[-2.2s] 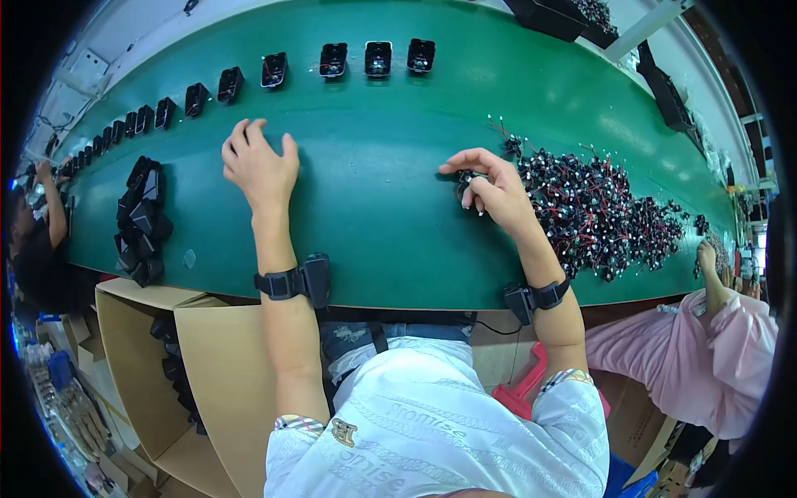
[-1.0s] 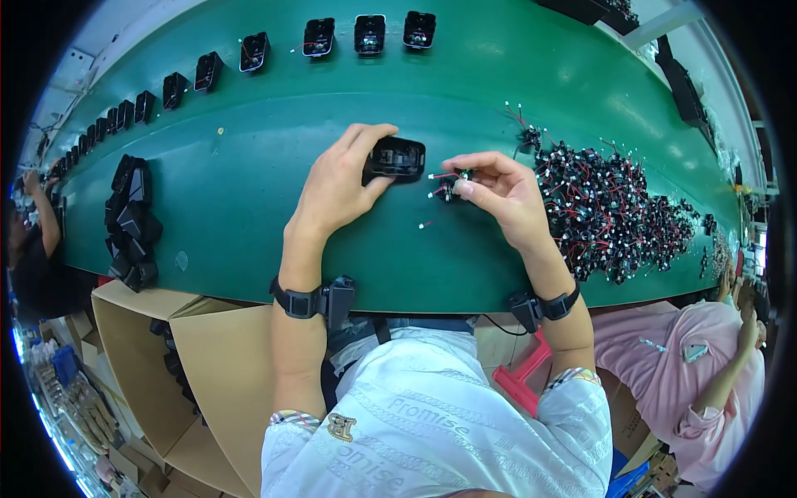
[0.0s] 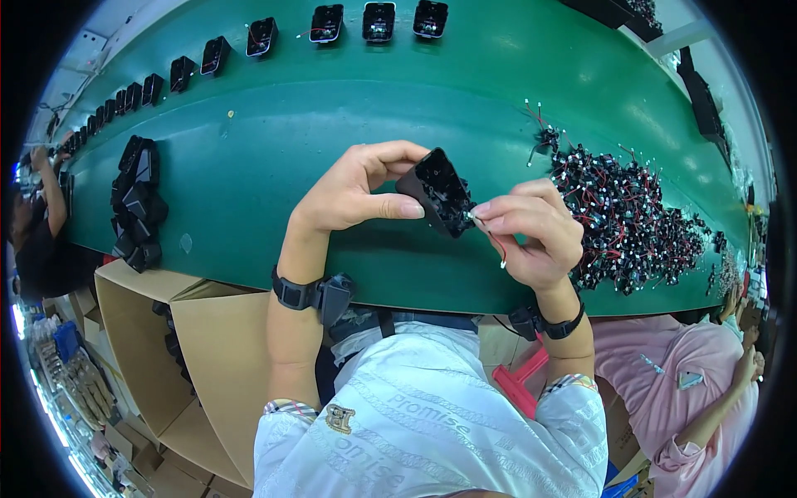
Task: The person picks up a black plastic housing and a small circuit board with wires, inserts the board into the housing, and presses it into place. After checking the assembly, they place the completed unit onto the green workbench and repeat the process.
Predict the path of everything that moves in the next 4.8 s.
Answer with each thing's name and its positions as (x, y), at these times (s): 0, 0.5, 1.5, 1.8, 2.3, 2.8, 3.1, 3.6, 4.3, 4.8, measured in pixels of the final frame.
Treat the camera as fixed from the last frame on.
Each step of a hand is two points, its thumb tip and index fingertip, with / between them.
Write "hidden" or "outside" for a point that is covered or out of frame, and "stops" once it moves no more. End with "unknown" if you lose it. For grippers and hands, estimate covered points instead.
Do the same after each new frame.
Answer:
black plastic housing: (436, 190) (451, 218) (491, 179) (510, 173) (512, 175) (484, 166) (483, 190) (456, 221) (443, 26) (460, 28)
small circuit board with wires: (471, 217) (465, 242) (494, 176) (493, 163) (493, 171) (466, 166) (452, 194) hidden hidden hidden
left hand: (419, 216)/(438, 166) (415, 223)/(447, 183) (446, 207)/(441, 162) (465, 201)/(453, 163) (465, 196)/(456, 166) (446, 192)/(427, 144) (431, 207)/(445, 151) (462, 187)/(484, 160) (401, 128)/(399, 122) (390, 106)/(386, 104)
right hand: (481, 219)/(491, 219) (470, 239)/(480, 246) (502, 185)/(515, 176) (495, 173)/(509, 164) (499, 179)/(516, 173) (520, 188)/(521, 157) (475, 234)/(490, 187) (464, 240)/(480, 211) (453, 51)/(459, 36) (473, 50)/(478, 29)

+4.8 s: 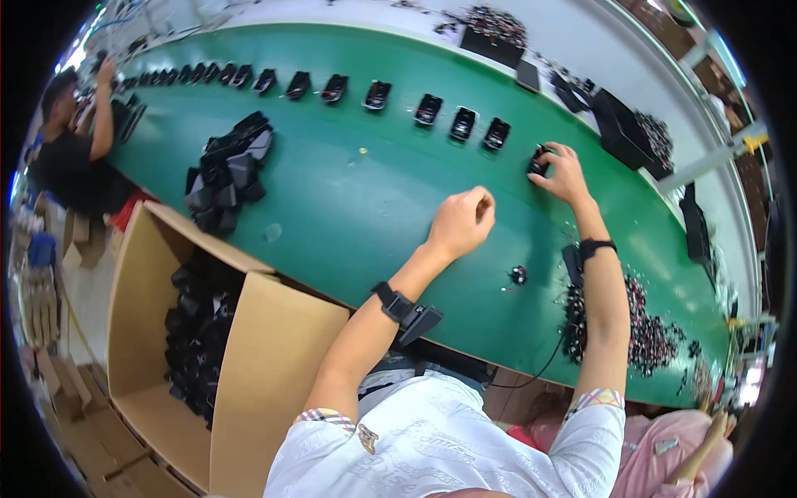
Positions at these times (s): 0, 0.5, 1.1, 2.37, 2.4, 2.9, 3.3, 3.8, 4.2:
black plastic housing: hidden hidden hidden hidden hidden (472, 240) (474, 252) (489, 280) (499, 293)
small circuit board with wires: (518, 274) (509, 282) (538, 277) (535, 263) (535, 264) (520, 265) (523, 275) (533, 287) (523, 306)
left hand: (488, 203)/(484, 200) (285, 180)/(262, 152) (268, 161)/(261, 138) (487, 248)/(484, 228) (489, 250)/(485, 226) (462, 263)/(468, 237) (475, 268)/(473, 246) (481, 300)/(497, 256) (487, 318)/(513, 264)
right hand: (535, 177)/(543, 162) (507, 294)/(510, 272) (532, 269)/(528, 261) (526, 260)/(527, 251) (526, 261)/(525, 250) (509, 275)/(515, 262) (517, 278)/(517, 261) (531, 295)/(533, 285) (522, 311)/(528, 305)

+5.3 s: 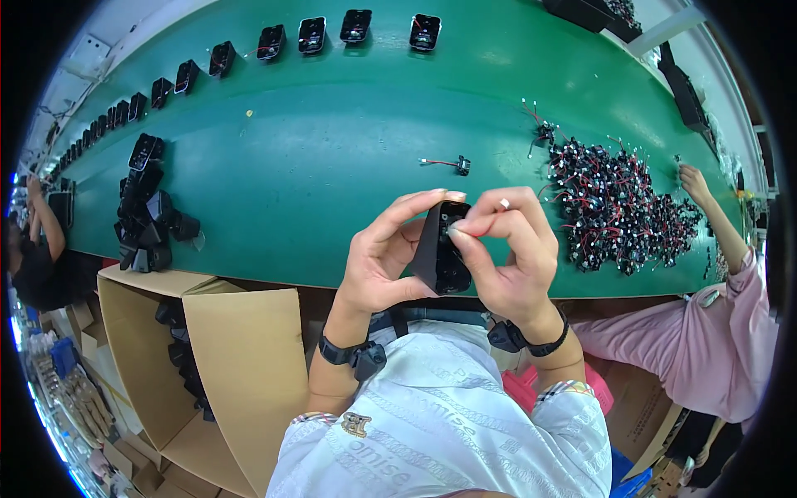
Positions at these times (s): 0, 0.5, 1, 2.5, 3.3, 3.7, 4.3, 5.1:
black plastic housing: (442, 247) (431, 236) (423, 167) (467, 41) (440, 46) stops
black plastic housing: hidden hidden hidden hidden hidden (380, 178) (446, 209) (438, 242)
small circuit board with wires: (462, 166) (462, 166) (462, 166) (462, 166) (460, 173) (454, 183) (482, 213) (453, 254)
left hand: (441, 299)/(439, 191) (370, 235)/(448, 195) (392, 119)/(459, 148) unknown
right hand: (455, 235)/(469, 232) (472, 268)/(469, 213) (463, 200)/(463, 162) (464, 56)/(478, 44) (459, 177)/(457, 164) (458, 189)/(453, 175) (485, 217)/(485, 208) (460, 258)/(466, 251)

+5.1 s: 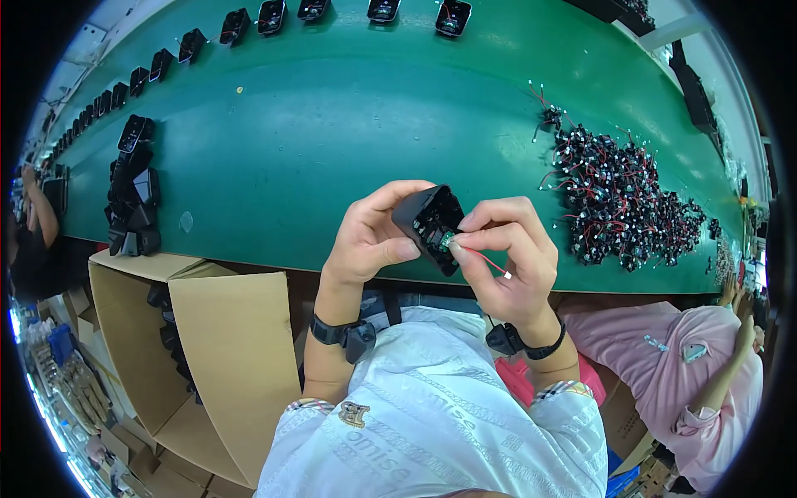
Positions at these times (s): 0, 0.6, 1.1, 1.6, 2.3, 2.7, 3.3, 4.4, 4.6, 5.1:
black plastic housing: (432, 228) (425, 233) (413, 221) (418, 225) (434, 227) (431, 244) (446, 210) (489, 31) (461, 21) (461, 21)
small circuit board with wires: (447, 242) (429, 244) (429, 239) (421, 237) (426, 240) (419, 239) hidden hidden hidden hidden
left hand: (416, 256)/(428, 183) (395, 250)/(428, 183) (375, 238)/(412, 177) (378, 232)/(418, 184) (393, 222)/(434, 184) (386, 239)/(436, 188) (414, 200)/(447, 162) (448, 155)/(438, 127) outside (144, 230)/(109, 200)
right hand: (455, 246)/(462, 239) (443, 248)/(440, 235) (440, 242)/(446, 234) (430, 244)/(437, 235) (446, 278)/(437, 235) (435, 284)/(439, 246) (451, 239)/(458, 206) (491, 53)/(499, 32) (506, 68)/(509, 43) (197, 116)/(180, 83)

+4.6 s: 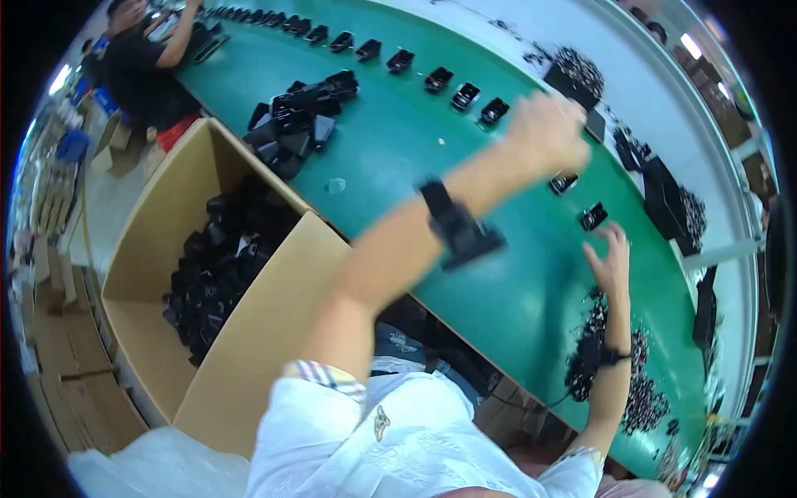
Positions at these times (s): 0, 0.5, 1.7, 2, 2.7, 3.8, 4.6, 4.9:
pile of black plastic housings: (295, 124) (295, 124) (407, 171) (430, 199) (482, 235) stops
small circuit board with wires: hidden hidden hidden hidden hidden hidden (594, 292) (585, 308)
small circuit board with wires: hidden hidden hidden hidden hidden hidden (589, 292) (562, 305)
left hand: (564, 146)/(552, 121) (273, 157)/(257, 105) (382, 214)/(366, 136) (410, 234)/(399, 158) (466, 263)/(479, 189) (510, 312)/(515, 309) (511, 334)/(520, 327) (516, 327)/(527, 327)
right hand: (588, 246)/(599, 231) (405, 133)/(409, 99) (398, 187)/(387, 142) (424, 212)/(417, 164) (508, 248)/(515, 200) (521, 344)/(518, 324) (587, 301)/(595, 284) (581, 318)/(592, 307)

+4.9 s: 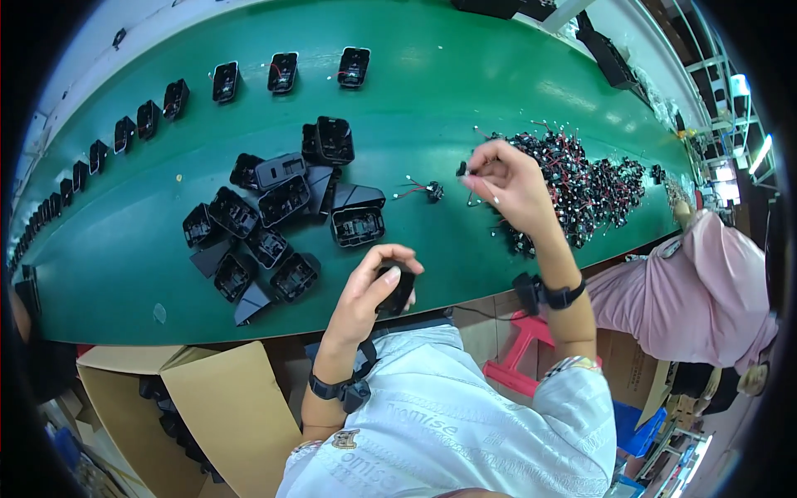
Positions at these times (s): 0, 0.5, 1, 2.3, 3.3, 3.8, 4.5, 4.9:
black plastic housing: (395, 288) (394, 273) (393, 271) (418, 316) (434, 264) (443, 235) (420, 260) (406, 256)
small circuit board with wires: (463, 171) (440, 255) (427, 269) (482, 228) (488, 249) (475, 230) (461, 249) (413, 269)
left hand: (395, 271)/(411, 252) (372, 245)/(407, 224) (371, 265)/(381, 229) (436, 329)/(436, 321) (489, 55)/(466, 49) (476, 245)/(475, 211) (403, 212)/(440, 214) (378, 222)/(397, 210)
right hand: (468, 186)/(470, 164) (447, 258)/(445, 248) (432, 265)/(436, 258) (493, 223)/(486, 226) (494, 246)/(490, 245) (485, 224)/(481, 225) (460, 255)/(468, 249) (420, 272)/(426, 268)

